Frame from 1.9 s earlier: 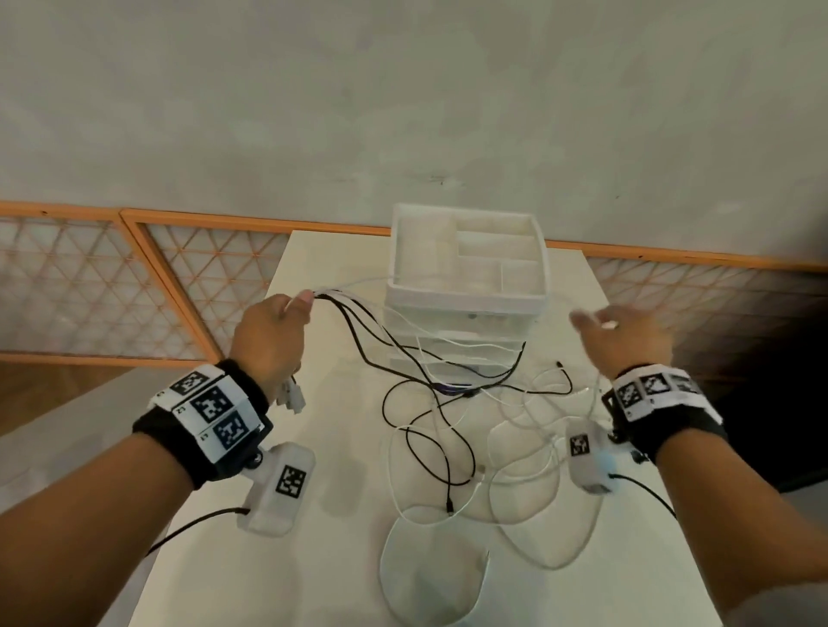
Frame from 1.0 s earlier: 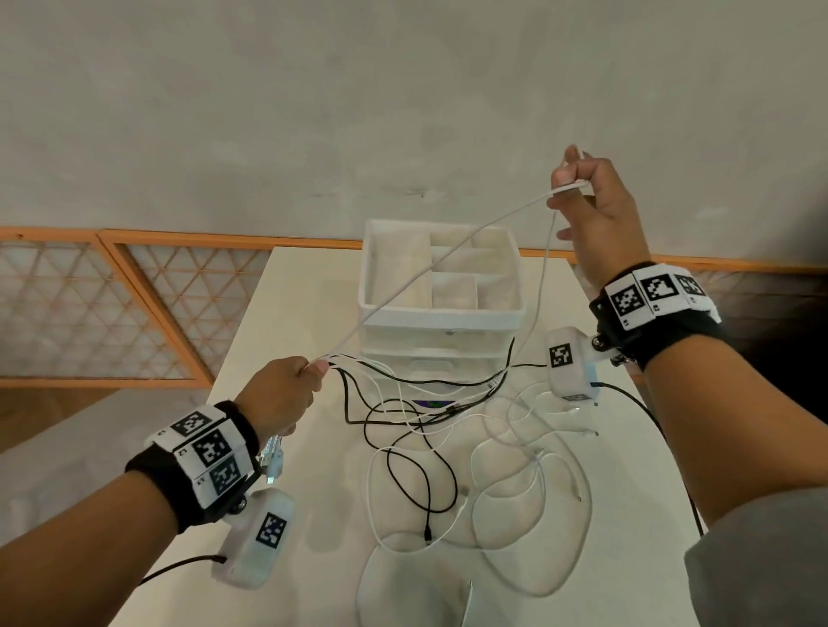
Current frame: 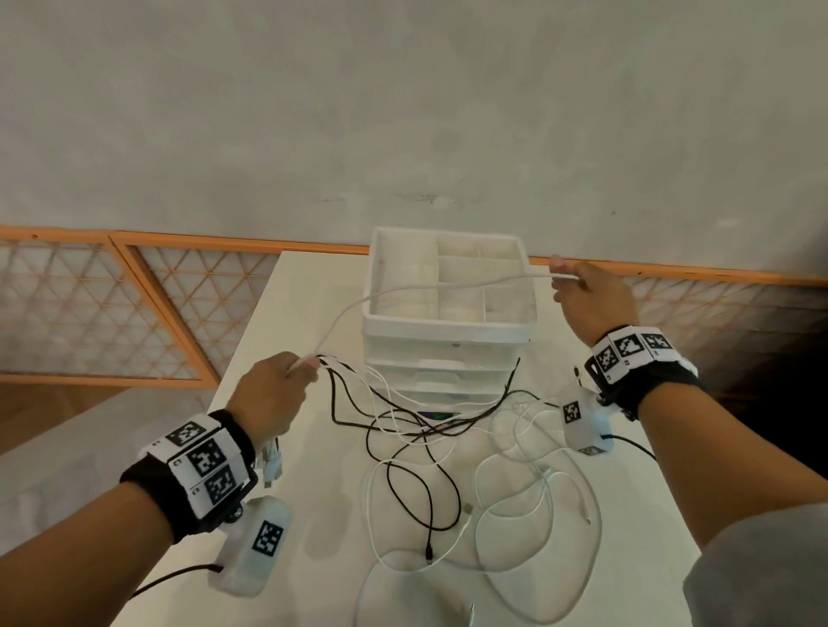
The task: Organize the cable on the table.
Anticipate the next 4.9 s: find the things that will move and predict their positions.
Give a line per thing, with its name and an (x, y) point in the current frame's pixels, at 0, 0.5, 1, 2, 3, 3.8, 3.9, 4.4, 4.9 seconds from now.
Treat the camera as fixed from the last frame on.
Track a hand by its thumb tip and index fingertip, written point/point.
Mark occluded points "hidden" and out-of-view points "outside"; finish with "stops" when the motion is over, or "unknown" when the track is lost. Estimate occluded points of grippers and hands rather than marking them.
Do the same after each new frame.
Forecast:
bunch of black and white cables: (424, 427) (433, 428) (426, 425) (427, 466) (380, 441) (419, 432) (424, 421) (413, 427) (420, 427)
left hand: (311, 359)/(311, 383) (352, 362)/(343, 398) (291, 331)/(307, 365) (392, 475)/(357, 507) (320, 397)/(315, 423) (382, 372)/(366, 412) (366, 343)/(348, 380) (291, 318)/(289, 353) (408, 328)/(419, 351)
right hand: (550, 261)/(556, 284) (550, 272)/(556, 269) (566, 436)/(559, 435) (456, 446)/(464, 453) (423, 429)/(406, 421) (453, 453)/(470, 462) (490, 471)/(488, 474) (576, 342)/(581, 361) (458, 318)/(439, 350)

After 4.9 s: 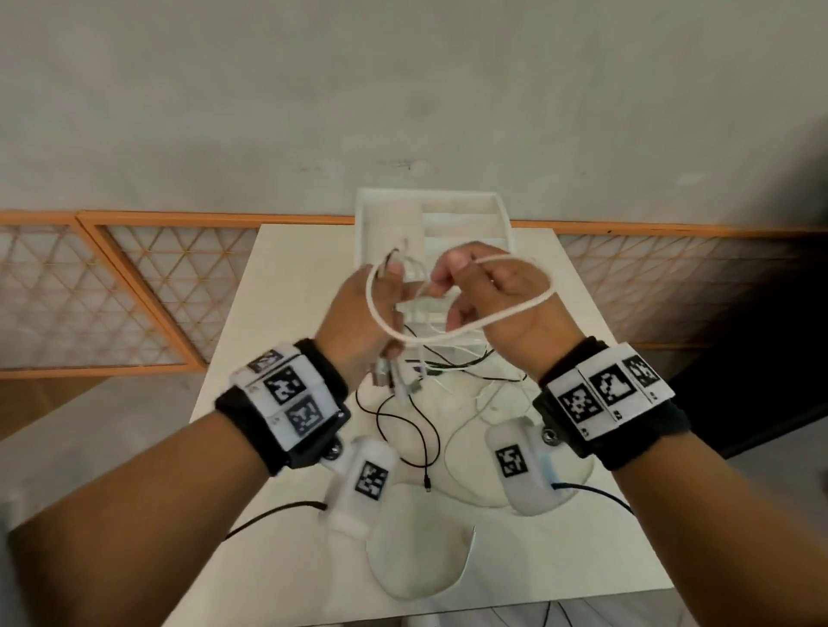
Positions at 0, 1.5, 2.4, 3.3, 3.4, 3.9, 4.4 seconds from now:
bunch of black and white cables: (420, 356) (409, 358) (425, 371) (421, 374) (419, 379) (410, 378) (394, 361)
left hand: (403, 269)/(415, 289) (390, 323)/(378, 349) (338, 343)/(314, 379) (381, 356)/(378, 375) (352, 369)/(346, 390) (320, 381)/(315, 401) (378, 327)/(380, 347)
right hand: (451, 252)/(434, 282) (421, 369)/(435, 294) (525, 445)/(555, 434) (530, 232)/(527, 213) (562, 218)/(562, 199) (568, 192)/(570, 161) (398, 364)/(380, 340)

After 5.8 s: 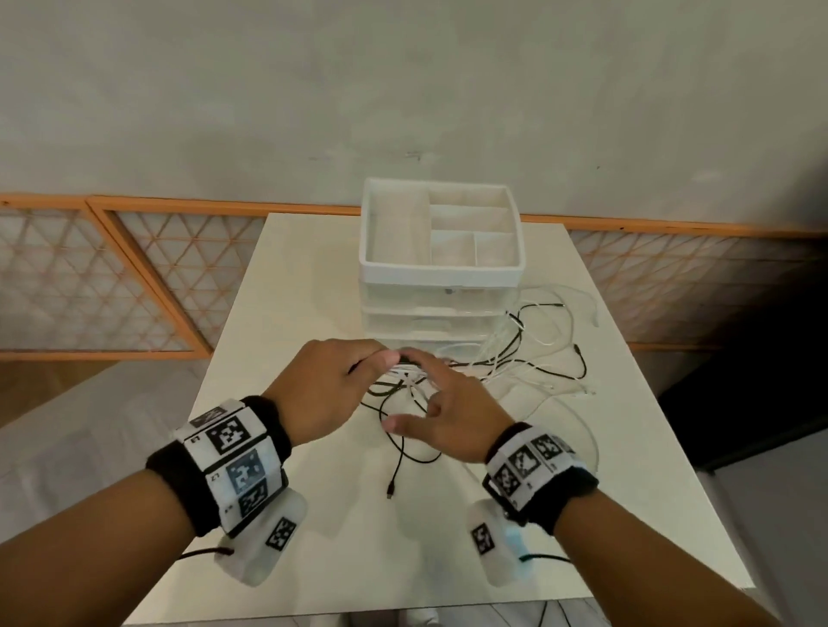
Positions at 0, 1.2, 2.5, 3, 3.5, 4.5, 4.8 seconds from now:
bunch of black and white cables: (411, 378) (420, 360) (405, 363) (406, 360) (415, 366) (414, 375) (412, 380)
left hand: (389, 348)/(389, 375) (362, 342)/(366, 361) (317, 315)/(293, 340) (326, 296)/(331, 335) (362, 378)/(361, 399) (339, 348)/(327, 368) (338, 355)/(326, 370)
right hand: (385, 418)/(392, 361) (437, 382)/(434, 389) (563, 185)/(560, 194) (518, 370)/(503, 343) (456, 348)/(457, 343) (408, 459)/(417, 451) (416, 474)/(420, 478)

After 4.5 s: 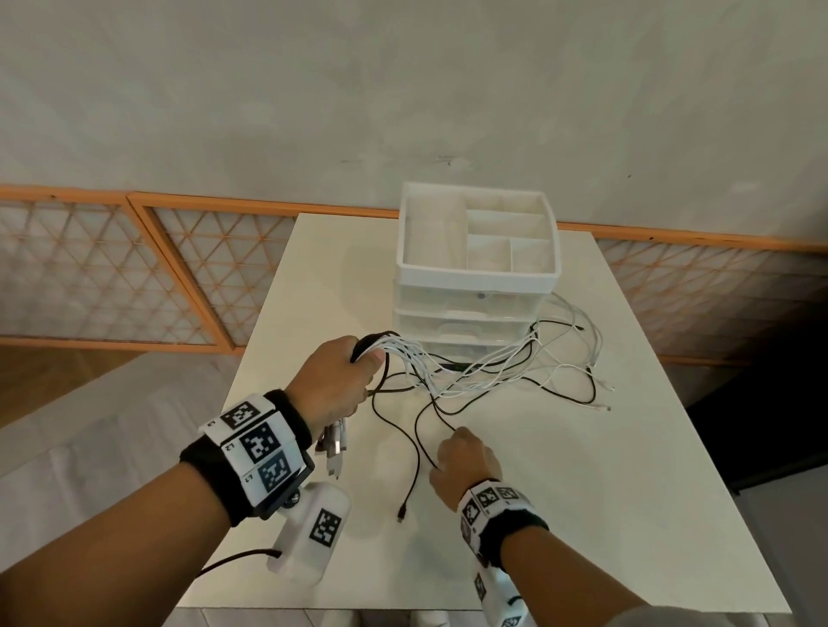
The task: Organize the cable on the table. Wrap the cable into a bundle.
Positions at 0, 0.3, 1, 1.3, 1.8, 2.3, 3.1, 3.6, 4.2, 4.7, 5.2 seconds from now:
bunch of black and white cables: (446, 378) (445, 383) (437, 364) (447, 362) (457, 354) (456, 360) (460, 386) (460, 373) (452, 373) (445, 373) (451, 380)
left hand: (378, 348)/(367, 367) (376, 354)/(365, 369) (412, 338)/(420, 356) (404, 328)/(394, 353) (394, 303)/(370, 331) (425, 327)/(409, 344) (432, 311)/(432, 347) (421, 294)/(466, 338) (434, 298)/(458, 317) (417, 336)/(425, 355) (427, 323)/(462, 331)
right hand: (435, 461)/(443, 454) (443, 476)/(448, 480) (461, 324)/(451, 318) (508, 317)/(512, 314) (616, 202)/(619, 230) (510, 364)/(512, 305) (452, 400)/(440, 375) (449, 375)/(427, 349) (419, 363)/(423, 348) (439, 385)/(440, 339) (428, 395)/(419, 361)

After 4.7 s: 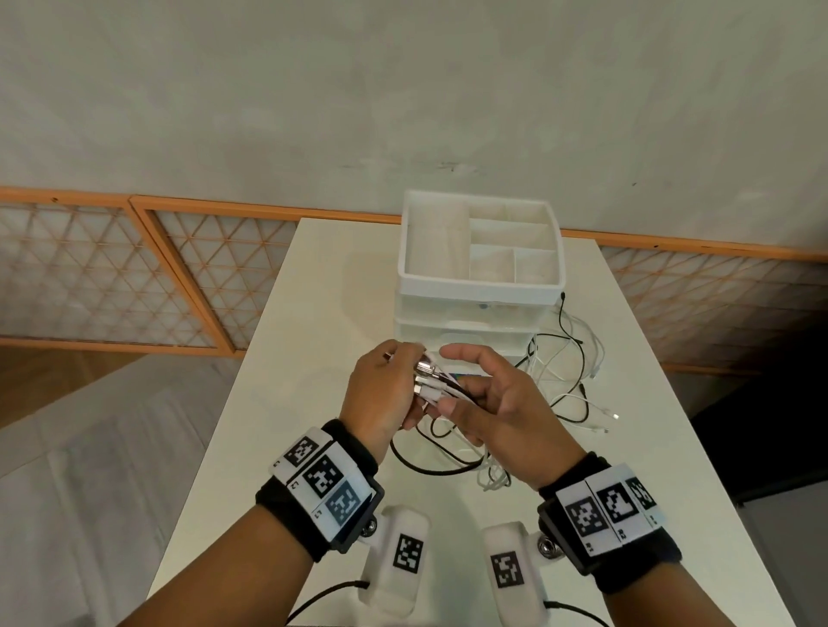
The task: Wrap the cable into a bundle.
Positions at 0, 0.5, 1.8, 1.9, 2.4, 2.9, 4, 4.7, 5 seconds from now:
bunch of black and white cables: (446, 388) (452, 395) (448, 395) (446, 392) (449, 389) (447, 401) (451, 397) (457, 398) (466, 382)
left hand: (418, 349)/(426, 369) (428, 337)/(464, 345) (426, 362)/(429, 368) (427, 363)/(426, 371) (434, 351)/(449, 360) (410, 331)/(444, 363) (441, 370)/(434, 381) (472, 340)/(443, 393) (450, 318)/(409, 358)
right hand: (439, 401)/(442, 353) (428, 411)/(419, 376) (424, 403)/(439, 375) (432, 398)/(447, 376) (428, 398)/(448, 372) (417, 419)/(435, 392) (410, 435)/(439, 381) (422, 401)/(444, 371) (475, 418)/(495, 420)

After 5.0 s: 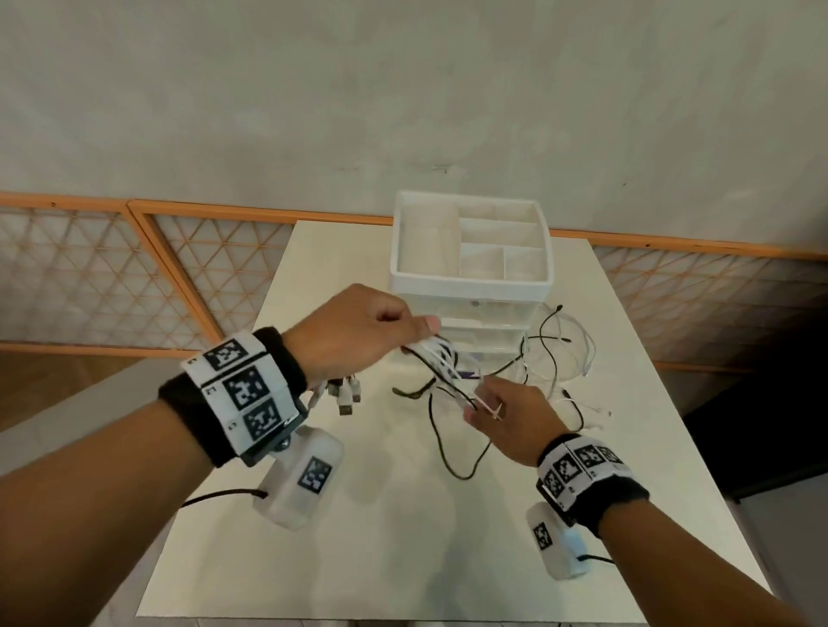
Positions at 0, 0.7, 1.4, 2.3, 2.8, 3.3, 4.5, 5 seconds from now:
bunch of black and white cables: (455, 375) (444, 342) (470, 309) (441, 346) (455, 353) (442, 362) (446, 340) (436, 343)
left hand: (437, 312)/(398, 351) (404, 242)/(365, 285) (385, 185)/(387, 217) (411, 265)/(419, 289) (363, 274)/(364, 293) (431, 290)/(433, 307) (347, 223)/(355, 247) (441, 265)/(435, 308)
right hand: (466, 412)/(485, 413) (496, 378)/(487, 342) (550, 395)/(557, 413) (422, 366)/(436, 388) (582, 339)/(592, 308) (428, 320)/(436, 312) (540, 449)/(566, 403) (416, 334)/(432, 270)

